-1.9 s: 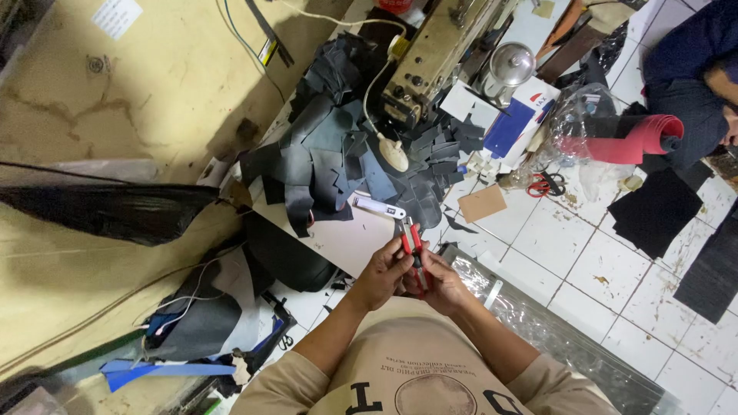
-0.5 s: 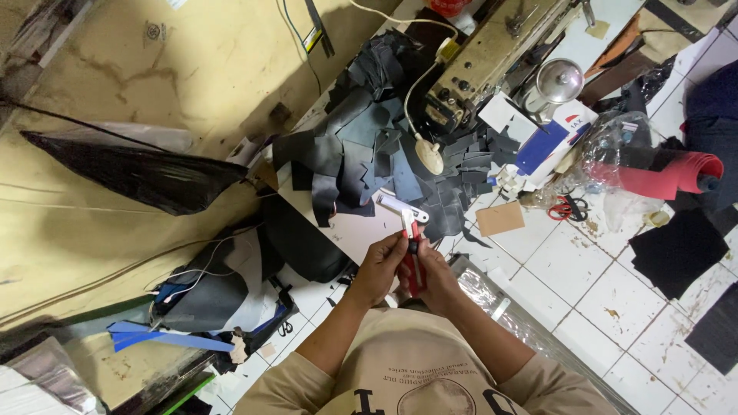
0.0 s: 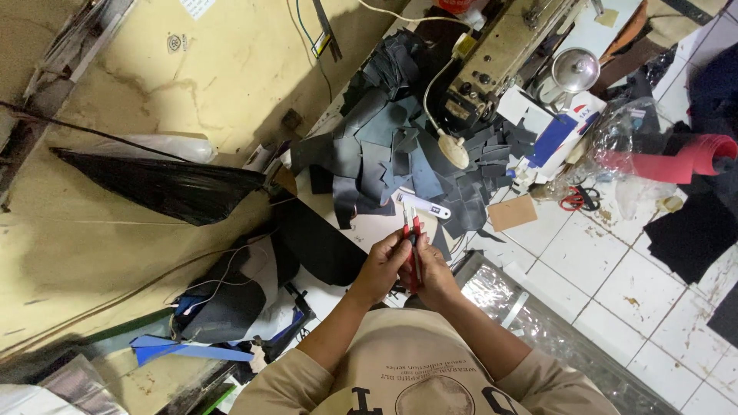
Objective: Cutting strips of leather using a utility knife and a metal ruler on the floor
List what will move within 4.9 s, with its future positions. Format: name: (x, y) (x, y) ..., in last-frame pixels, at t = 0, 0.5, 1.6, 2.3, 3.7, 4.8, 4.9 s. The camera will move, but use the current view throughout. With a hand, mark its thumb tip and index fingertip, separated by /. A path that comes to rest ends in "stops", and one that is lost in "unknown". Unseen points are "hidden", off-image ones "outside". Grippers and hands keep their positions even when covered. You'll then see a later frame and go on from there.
red utility knife: (413, 246) (381, 252) (353, 243) (359, 240) (375, 255) (363, 286) (351, 282)
large scissors with brown handles: hidden hidden hidden (388, 230) (395, 234) (398, 268) (401, 274)
left hand: (407, 243)/(414, 230) (377, 239)/(389, 235) (346, 236)/(357, 232) (356, 231)/(366, 235) (376, 249)/(378, 267) (360, 283)/(368, 287) (347, 278)/(356, 287)
right hand: (425, 234)/(409, 264) (403, 226)/(372, 256) (372, 218)/(371, 208) (384, 237)/(382, 219) (393, 258)/(401, 237) (396, 285)/(398, 262) (397, 284)/(401, 265)

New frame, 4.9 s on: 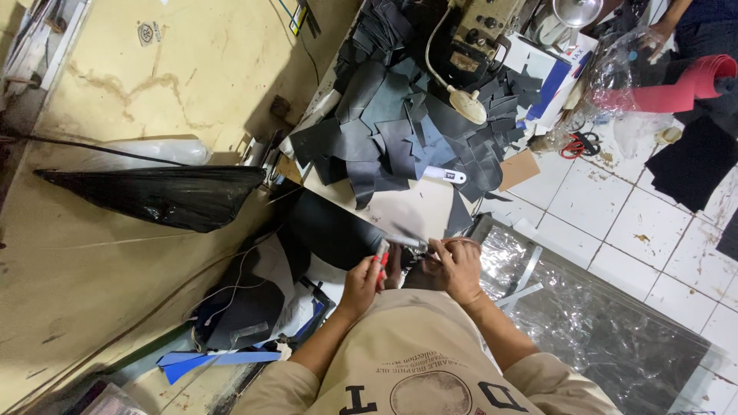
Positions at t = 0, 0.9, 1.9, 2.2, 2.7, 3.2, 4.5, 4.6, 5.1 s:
red utility knife: (381, 264) (388, 255) (548, 267) (587, 288) (653, 343) (692, 383) (713, 413) outside outside
large scissors with brown handles: (430, 248) (414, 209) stops
left hand: (376, 261)/(386, 268) (390, 250)/(397, 244) (512, 275)/(526, 265) (551, 289)/(559, 288) (592, 328)/(604, 324) (638, 364)/(655, 365) (651, 383)/(664, 385) (664, 390)/(676, 393) (717, 387)/(721, 392)
right hand: (427, 259)/(428, 239) (410, 225)/(408, 204) (524, 269)/(534, 275) (567, 280)/(565, 297) (636, 336)/(630, 347) (671, 368)/(652, 378) (698, 402)/(660, 405) (706, 407)/(677, 412) outside/(726, 406)

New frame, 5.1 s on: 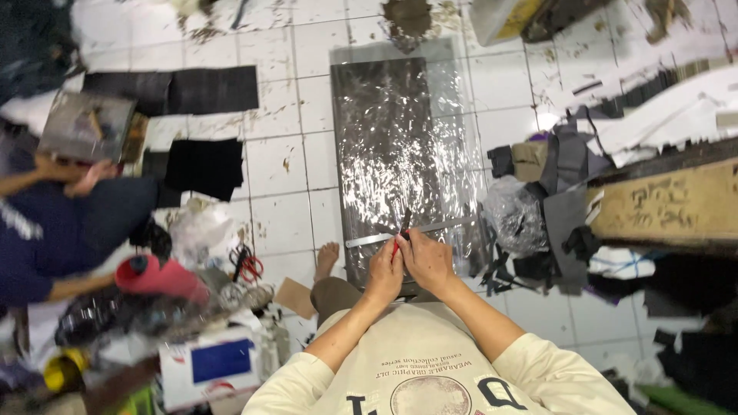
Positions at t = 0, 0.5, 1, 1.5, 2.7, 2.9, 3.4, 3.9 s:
red utility knife: (400, 237) (339, 210) (359, 257) (359, 329) (393, 305) stops
short metal ruler: (392, 219) (392, 219) (392, 219) (392, 219) (410, 240) (407, 239) (397, 234) (387, 236)
left hand: (400, 252)/(400, 237) (338, 226)/(346, 214) (351, 267)/(363, 260) (276, 297)/(283, 284) (388, 236)/(390, 229) (382, 235)/(388, 225) (376, 232)/(376, 229) (367, 224)/(364, 222)
right hand: (397, 238)/(411, 245) (345, 214)/(351, 231) (359, 255)/(352, 266) (350, 321)/(354, 327) (384, 300)/(392, 308) (386, 303)/(398, 311) (390, 304)/(402, 312) (385, 281)/(384, 284)

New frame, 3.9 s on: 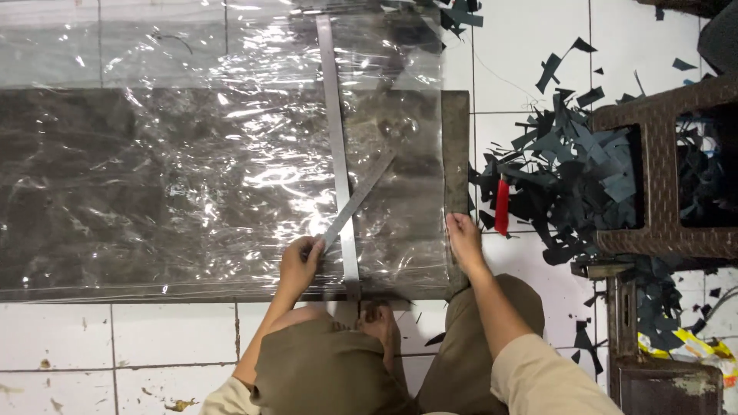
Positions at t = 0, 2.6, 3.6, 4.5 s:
short metal ruler: (356, 201) (399, 200) stops
clear plastic sheet: (219, 148) (271, 147) (263, 141) (274, 145)
left hand: (324, 246)/(320, 251) (258, 264)/(224, 287) (255, 268)/(217, 292) (259, 264)/(224, 285)

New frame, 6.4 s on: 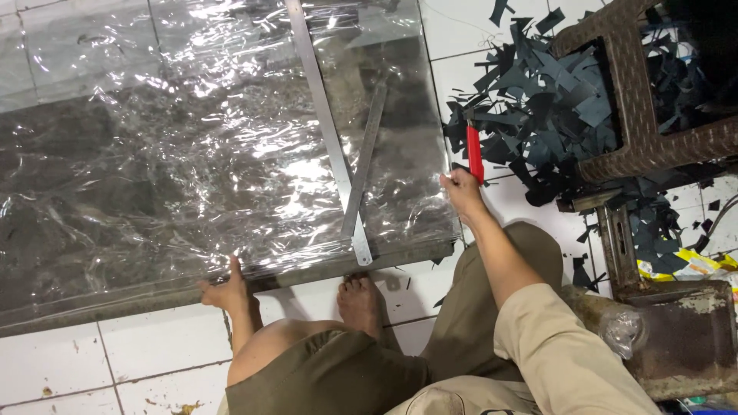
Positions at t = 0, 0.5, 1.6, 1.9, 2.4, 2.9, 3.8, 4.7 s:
short metal ruler: (364, 160) (364, 160) (462, 195) (441, 202) (423, 211) (421, 213) (420, 211) (438, 210)
long metal ruler: (327, 124) (327, 124) (327, 127) (331, 133) (334, 133) (334, 131) (338, 145) (340, 154)
clear plastic sheet: (219, 138) (247, 150) stops
left hand: (238, 258)/(207, 277) (342, 226)/(335, 229) (367, 221)/(332, 172) (368, 239)/(335, 185) (374, 237)/(365, 197) (376, 247)/(367, 196) (341, 256)/(336, 216) (365, 268)/(364, 198)
right hand: (443, 174)/(445, 178) (443, 171)/(448, 168) (501, 200)/(514, 203) (478, 203)/(487, 201) (459, 213)/(470, 210) (456, 217)/(464, 214) (456, 218)/(459, 216) (484, 209)/(490, 211)

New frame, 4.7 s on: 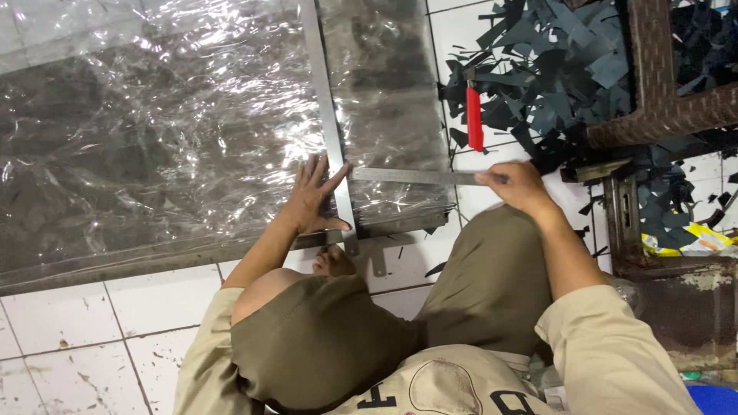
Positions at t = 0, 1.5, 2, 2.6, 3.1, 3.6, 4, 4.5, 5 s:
short metal ruler: (429, 178) (440, 174) (432, 182) (428, 182) (432, 181) (434, 180) (435, 180) (449, 93) (426, 45)
long metal ruler: (329, 118) (327, 119) (329, 120) (326, 115) (329, 115) (331, 117) (330, 115) (329, 99) (332, 99)
left hand: (351, 236)/(351, 164) (347, 217)/(336, 154) (345, 222)/(337, 156) (348, 224)/(348, 165) (353, 222)/(344, 158) stops
right hand: (478, 177)/(485, 180) (502, 158)/(524, 151) (491, 164)/(509, 157) (486, 163)/(503, 157) (492, 163)/(508, 156) (494, 162)/(511, 156) (494, 163)/(511, 156) (526, 68)/(545, 60) (494, 15)/(508, 9)

